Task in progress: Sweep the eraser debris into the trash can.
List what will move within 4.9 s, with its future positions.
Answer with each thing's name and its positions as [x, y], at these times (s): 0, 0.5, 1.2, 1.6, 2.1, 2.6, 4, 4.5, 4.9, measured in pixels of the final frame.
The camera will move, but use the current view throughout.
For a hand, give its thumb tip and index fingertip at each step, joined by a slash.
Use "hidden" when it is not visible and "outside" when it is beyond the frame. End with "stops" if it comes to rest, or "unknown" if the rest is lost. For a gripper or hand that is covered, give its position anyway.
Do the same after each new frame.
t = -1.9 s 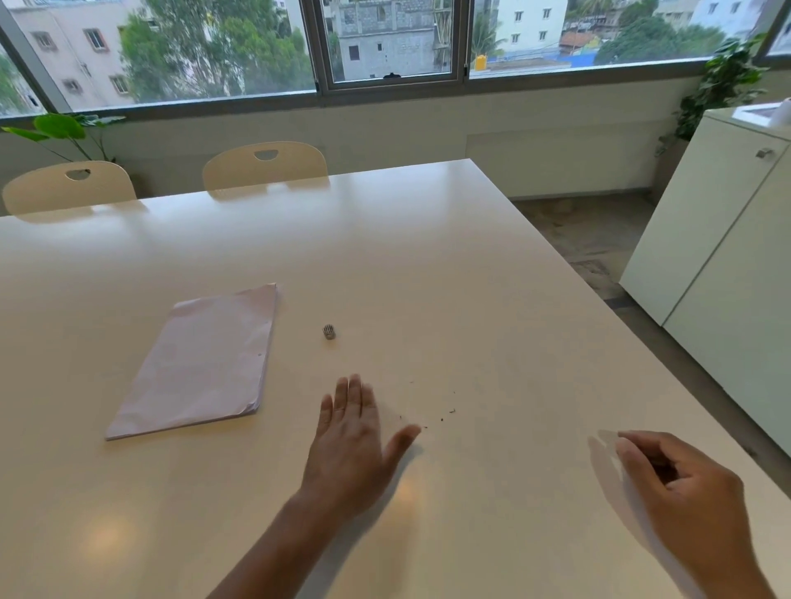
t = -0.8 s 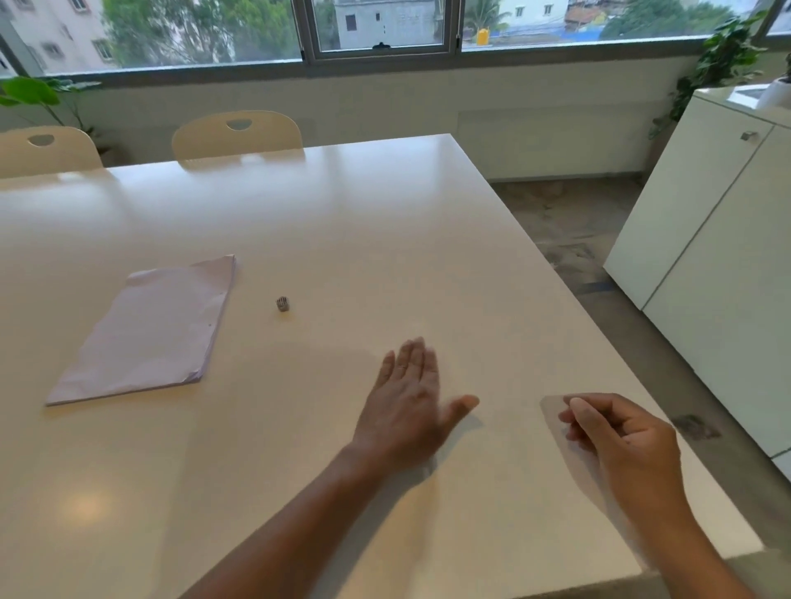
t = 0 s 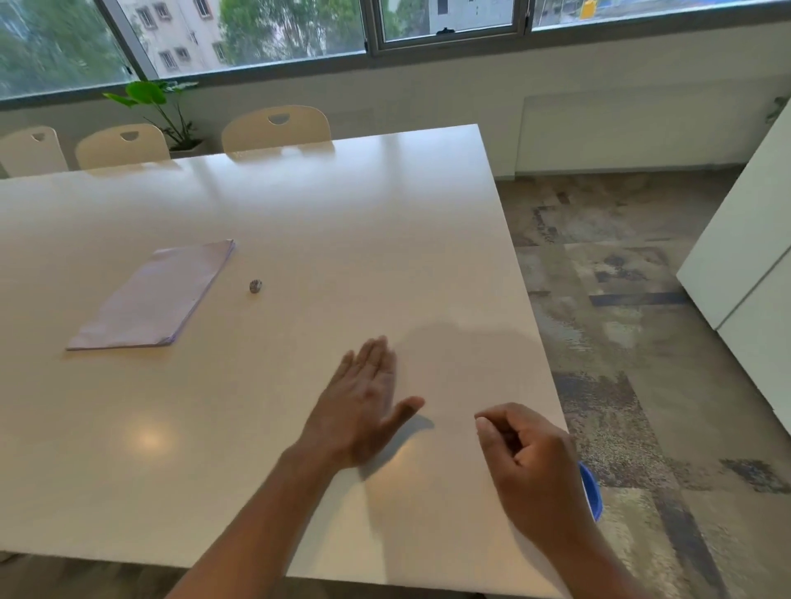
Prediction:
left hand: [418, 396]/[387, 342] [406, 373]/[380, 323] [442, 388]/[426, 335] [484, 417]/[455, 361] [418, 411]/[387, 366] [523, 417]/[510, 358] [490, 364]/[492, 346] [682, 342]/[664, 329] [604, 458]/[591, 449]
right hand: [481, 422]/[476, 427] [487, 420]/[480, 425] [513, 423]/[501, 432] [512, 428]/[500, 438] [546, 428]/[529, 436] [581, 432]/[552, 435] [586, 403]/[560, 406] [726, 376]/[719, 358] [687, 441]/[688, 429]

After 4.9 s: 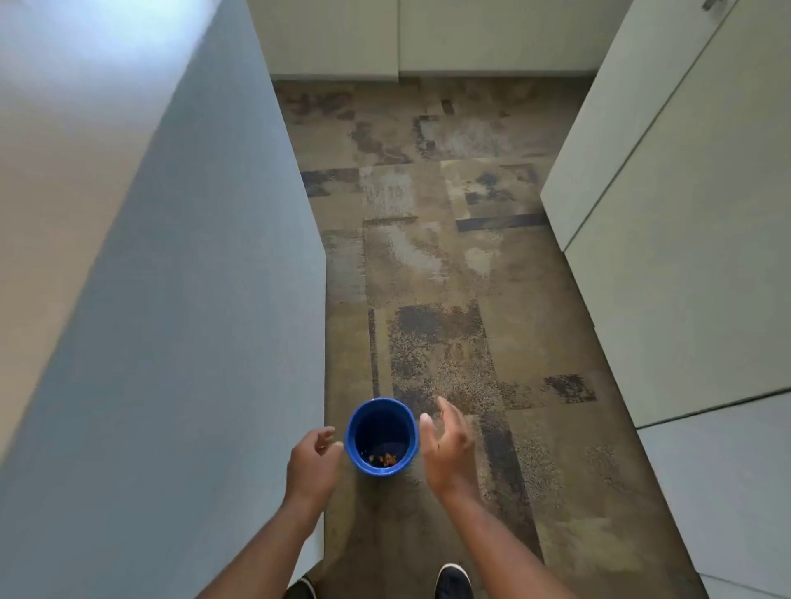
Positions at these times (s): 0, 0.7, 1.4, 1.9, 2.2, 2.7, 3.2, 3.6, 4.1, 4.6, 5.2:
blue plastic trash can: [382, 437] [381, 436] [377, 419] [368, 387] [358, 421] [260, 504] [221, 517] [192, 534] [210, 521] [187, 532] [185, 533]
left hand: [338, 444]/[333, 430] [348, 451]/[336, 443] [353, 445]/[348, 429] [323, 424]/[312, 392] [282, 466]/[246, 411] outside outside outside outside/[75, 445] outside outside
right hand: [426, 415]/[440, 395] [413, 446]/[411, 441] [413, 436]/[406, 430] [407, 400]/[421, 371] [424, 453]/[421, 400] [341, 535]/[332, 492] [308, 539]/[286, 507] [272, 555]/[263, 507] [291, 548]/[275, 496] [270, 561]/[276, 495] [270, 556]/[268, 495]

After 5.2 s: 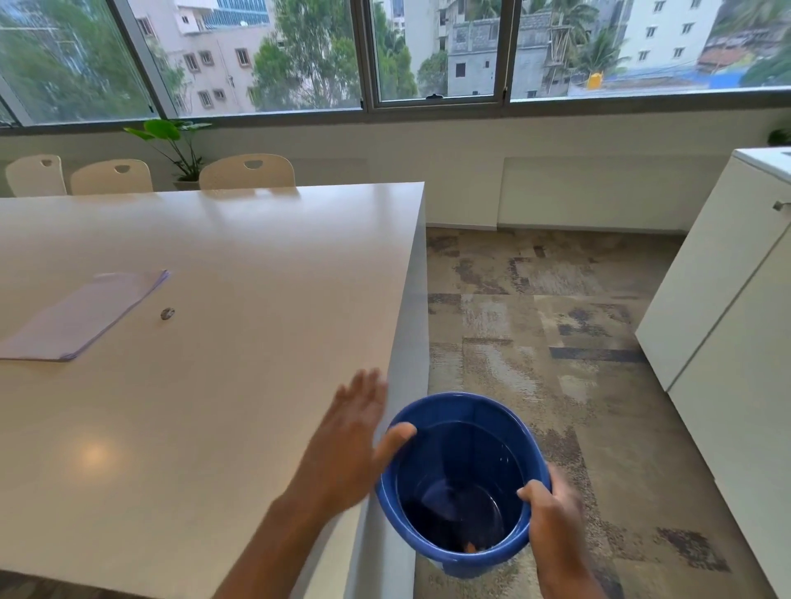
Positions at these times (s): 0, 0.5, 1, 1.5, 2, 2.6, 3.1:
blue plastic trash can: [463, 484] [468, 484] [506, 468] [538, 474] [504, 516] [485, 544] [480, 547]
left hand: [410, 425]/[385, 372] [484, 455]/[444, 395] [425, 413]/[428, 391] [467, 464]/[480, 463] [459, 520]/[466, 517] [451, 552]/[455, 545] [451, 569]/[449, 551]
right hand: [520, 497]/[509, 472] [515, 502]/[507, 474] [559, 490]/[551, 460] [594, 496]/[589, 473] [553, 535]/[549, 522] [515, 561]/[512, 552] [504, 574]/[505, 557]

